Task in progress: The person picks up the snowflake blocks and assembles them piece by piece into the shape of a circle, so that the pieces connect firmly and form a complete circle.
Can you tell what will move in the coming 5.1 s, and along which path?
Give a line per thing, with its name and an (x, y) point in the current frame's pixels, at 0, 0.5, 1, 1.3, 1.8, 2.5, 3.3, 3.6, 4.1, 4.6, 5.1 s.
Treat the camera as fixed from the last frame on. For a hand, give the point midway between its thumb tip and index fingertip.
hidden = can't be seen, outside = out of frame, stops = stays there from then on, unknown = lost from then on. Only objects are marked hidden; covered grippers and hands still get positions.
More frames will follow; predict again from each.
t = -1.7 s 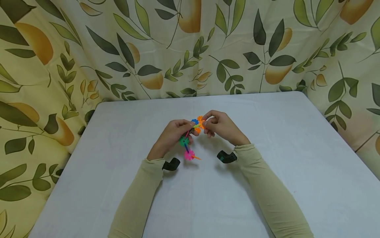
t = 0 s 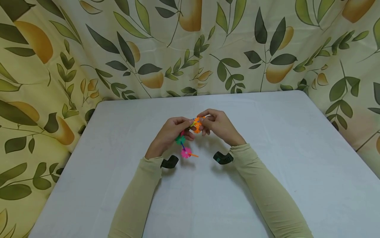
multicolored snowflake block chain: (181, 141) (182, 144) (180, 144) (180, 144) (180, 147) (181, 150) (182, 151) (182, 151) (185, 150) stops
orange snowflake block: (197, 124) (195, 124) (194, 124) (194, 126) (192, 127) (192, 130) stops
purple snowflake block: (210, 123) (210, 123) (210, 123) (209, 123) (210, 122) (217, 123) (213, 121) (208, 123) (203, 127) (200, 129) (198, 130)
left hand: (200, 123) (200, 124) (198, 123) (197, 126) (197, 127) (196, 129) (197, 129) stops
right hand: (205, 119) (214, 111) (214, 116) (215, 120) (217, 123) (224, 123) (220, 123) (216, 125) (212, 129) (209, 131) (207, 132)

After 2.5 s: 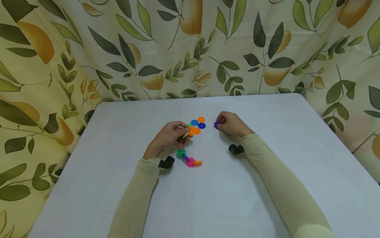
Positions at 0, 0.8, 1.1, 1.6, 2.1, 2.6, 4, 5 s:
purple snowflake block: (217, 124) (213, 123) (208, 124) (203, 128) (200, 130) (198, 131) (195, 128) (195, 128)
right hand: (224, 124) (220, 124) (216, 126) (211, 130) (209, 132) (206, 134) (202, 123) (203, 128)

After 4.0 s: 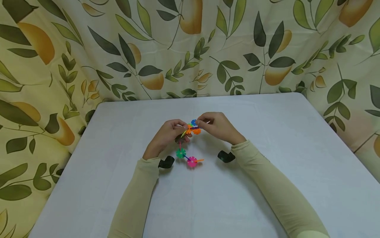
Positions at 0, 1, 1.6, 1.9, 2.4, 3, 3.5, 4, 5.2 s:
orange snowflake block: (197, 132) (197, 132) (198, 132) (202, 131) (208, 129) (220, 126) (218, 126) (210, 127) (201, 130)
right hand: (203, 123) (203, 128) (208, 130) (210, 129) (216, 126) (228, 124) (226, 125) (218, 126) (210, 128)

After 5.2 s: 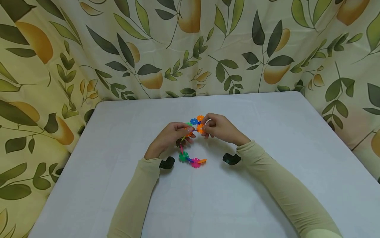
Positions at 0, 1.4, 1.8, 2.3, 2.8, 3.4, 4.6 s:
orange snowflake block: (188, 136) (180, 138) (180, 137) (179, 138) (179, 138) (179, 138) (183, 139)
purple snowflake block: (194, 130) (185, 134) stops
orange snowflake block: (200, 129) (191, 130) stops
left hand: (200, 130) (194, 129) stops
right hand: (209, 127) (205, 118) (204, 118) (207, 124) (209, 123) (212, 124) (206, 126)

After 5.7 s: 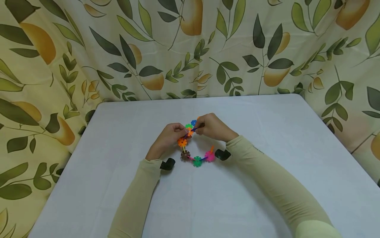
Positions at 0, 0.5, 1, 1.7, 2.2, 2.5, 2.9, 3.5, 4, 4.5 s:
orange snowflake block: (182, 142) (179, 143) (178, 144) (178, 146) stops
orange snowflake block: (189, 132) (185, 134) (185, 135) (185, 136) stops
dark blue snowflake block: (194, 129) (190, 130) (190, 131) (189, 132) stops
light green snowflake block: (189, 126) (189, 126) (189, 126) (189, 126) (189, 130) (190, 130) (192, 128) (196, 130) (197, 132) (197, 134)
right hand: (202, 131) (198, 127) (199, 118) (195, 125) (195, 130) (197, 129) (199, 126) (202, 126) (203, 129) (203, 131)

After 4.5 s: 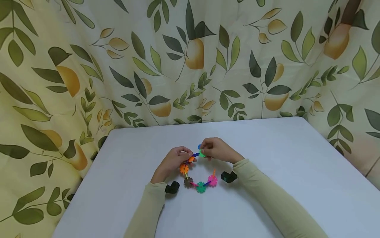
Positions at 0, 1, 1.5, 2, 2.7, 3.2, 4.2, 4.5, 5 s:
orange snowflake block: (191, 159) (189, 158) (187, 157) (188, 159) (185, 160) stops
dark blue snowflake block: (196, 155) (193, 155) (192, 153) (193, 154) (191, 157) (191, 155) (189, 154) stops
light green snowflake block: (202, 154) (197, 155) (196, 153) (197, 153) (195, 155) (195, 153) (193, 152) stops
orange snowflake block: hidden hidden hidden (203, 144) (203, 144) (205, 144) (215, 146) (212, 147) (203, 150)
right hand: (208, 152) (204, 152) (202, 149) (209, 140) (205, 146) (208, 146) (221, 147) (219, 147) (211, 150)

